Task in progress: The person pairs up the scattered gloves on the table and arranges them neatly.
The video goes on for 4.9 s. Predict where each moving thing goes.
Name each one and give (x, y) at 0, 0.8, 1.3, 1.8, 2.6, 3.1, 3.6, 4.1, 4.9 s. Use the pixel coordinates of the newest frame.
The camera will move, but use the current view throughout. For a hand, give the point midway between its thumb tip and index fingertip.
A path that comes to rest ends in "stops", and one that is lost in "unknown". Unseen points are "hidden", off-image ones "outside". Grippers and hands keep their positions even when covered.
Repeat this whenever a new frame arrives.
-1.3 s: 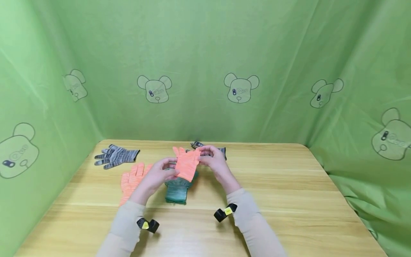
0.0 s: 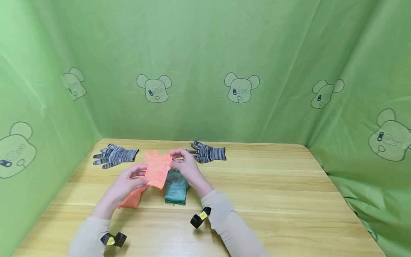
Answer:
orange knit glove: (158, 169) (137, 174) (134, 178) (134, 183) stops
left hand: (160, 172) (139, 177) (135, 179) (134, 182) (130, 177) (133, 173) (136, 176) (134, 181) (134, 180)
right hand: (180, 160) (161, 164) (157, 169) (157, 176) (159, 177) (154, 184) (152, 185) (151, 188) (158, 172)

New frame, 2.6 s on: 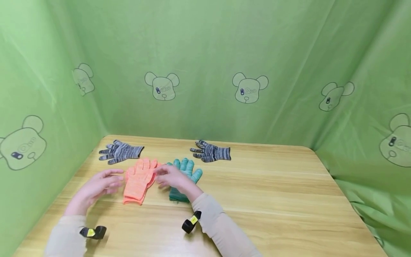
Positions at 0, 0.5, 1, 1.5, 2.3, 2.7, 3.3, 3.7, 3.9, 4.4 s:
right hand: (165, 175) (159, 181) (157, 183) (156, 185) (163, 170) (163, 169) (160, 177) (158, 180) stops

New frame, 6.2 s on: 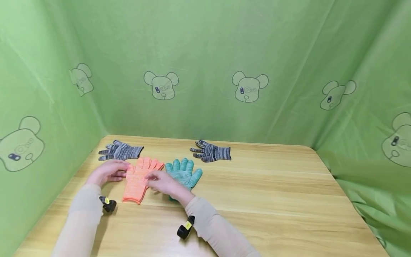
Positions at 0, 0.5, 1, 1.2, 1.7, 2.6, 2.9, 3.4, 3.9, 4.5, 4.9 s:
right hand: (156, 180) (151, 189) (151, 190) (152, 190) (152, 190) (149, 192) (149, 194) stops

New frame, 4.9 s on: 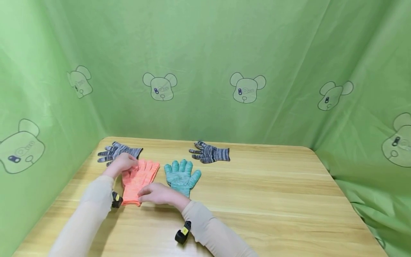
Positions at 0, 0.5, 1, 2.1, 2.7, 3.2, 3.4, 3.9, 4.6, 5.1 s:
left hand: (149, 164) (151, 165) (148, 165) (142, 171) (141, 171) stops
right hand: (149, 196) (149, 197) (150, 192) (159, 176) (159, 178) (158, 165) (159, 165) (159, 167) stops

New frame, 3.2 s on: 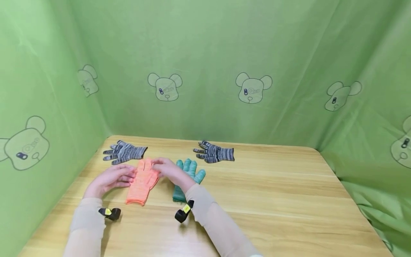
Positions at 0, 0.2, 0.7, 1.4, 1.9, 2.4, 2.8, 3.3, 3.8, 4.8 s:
right hand: (162, 164) (163, 165) (163, 167) (162, 169) (164, 169) (165, 170) (163, 175) (157, 185) stops

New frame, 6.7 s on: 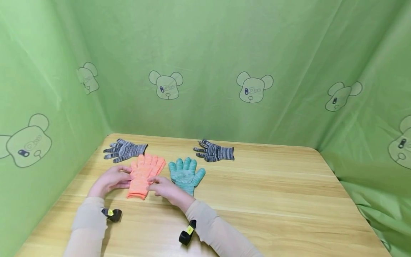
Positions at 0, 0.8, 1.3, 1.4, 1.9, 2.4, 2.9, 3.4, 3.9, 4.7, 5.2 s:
right hand: (157, 184) (156, 187) (157, 185) (158, 185) (157, 187) (164, 162) (162, 165) (163, 167) (163, 168) (165, 170) (166, 171)

